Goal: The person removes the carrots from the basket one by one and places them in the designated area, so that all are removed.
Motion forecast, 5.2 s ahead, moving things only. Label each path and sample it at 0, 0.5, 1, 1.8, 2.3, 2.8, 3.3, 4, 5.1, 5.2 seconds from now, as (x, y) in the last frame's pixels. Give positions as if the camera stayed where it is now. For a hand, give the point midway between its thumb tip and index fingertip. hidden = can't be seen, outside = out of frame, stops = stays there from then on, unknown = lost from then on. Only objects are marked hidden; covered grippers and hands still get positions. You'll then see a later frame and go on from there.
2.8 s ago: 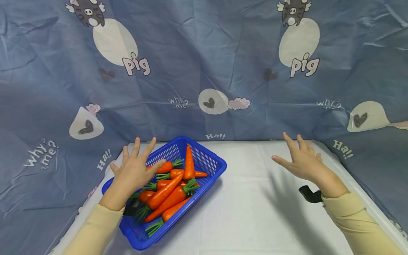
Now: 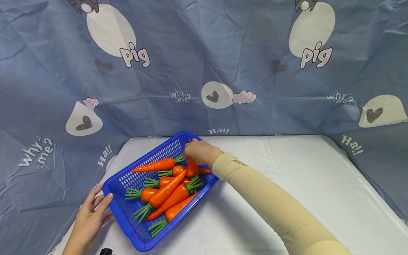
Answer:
orange toy carrot: (192, 165) (192, 165) (193, 166) (200, 156) (207, 148) (215, 140) (233, 141) (249, 154) (254, 163) (254, 163)
right hand: (185, 159) (184, 164) (183, 162) (194, 151) (203, 147) (211, 144) (225, 140) (242, 152) (248, 160) (248, 159)

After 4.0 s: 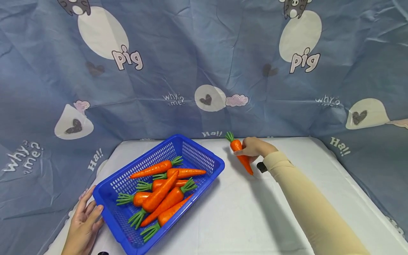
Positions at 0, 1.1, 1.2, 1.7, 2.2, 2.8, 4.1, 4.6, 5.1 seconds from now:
orange toy carrot: (242, 156) (247, 165) stops
right hand: (235, 154) (241, 162) (241, 161) (243, 162) (242, 161) (244, 159) (210, 143) (190, 151) (173, 168)

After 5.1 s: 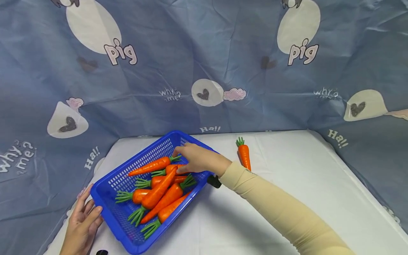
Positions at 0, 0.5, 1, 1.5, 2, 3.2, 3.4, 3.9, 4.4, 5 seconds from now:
orange toy carrot: (159, 191) (159, 191) (158, 192) (158, 191) (158, 193) (158, 192) (158, 192) (161, 189) (161, 184) (163, 171)
right hand: (171, 165) (158, 181) (151, 187) (152, 190) (154, 191) (154, 191) (154, 192) (154, 191) (155, 185) (156, 171)

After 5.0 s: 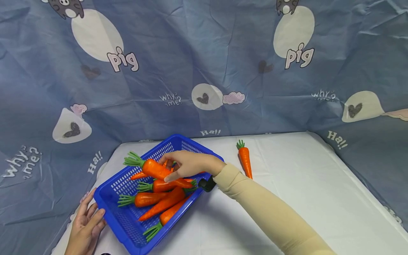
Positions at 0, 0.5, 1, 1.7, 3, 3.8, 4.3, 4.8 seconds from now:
orange toy carrot: (164, 174) (183, 155) (200, 148) (235, 146) (260, 156) (261, 162) stops
right hand: (158, 174) (177, 155) (195, 147) (229, 144) (254, 155) (257, 162) stops

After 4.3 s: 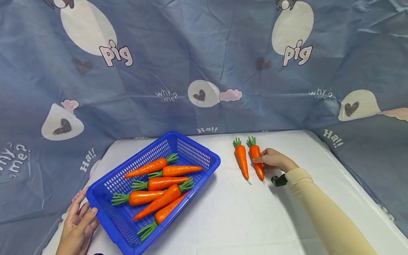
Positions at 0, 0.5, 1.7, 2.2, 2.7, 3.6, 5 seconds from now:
right hand: (253, 161) (252, 161) (252, 157) (249, 143) (227, 138) (185, 145) (167, 165)

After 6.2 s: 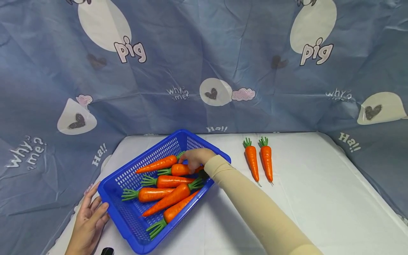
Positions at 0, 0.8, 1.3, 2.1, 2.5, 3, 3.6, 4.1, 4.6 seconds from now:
orange toy carrot: (188, 169) (191, 166) (194, 163) (202, 149) (210, 144) (222, 141) (242, 142) (263, 146) (281, 152)
right hand: (181, 168) (184, 165) (187, 162) (195, 147) (203, 141) (215, 138) (235, 139) (257, 143) (276, 150)

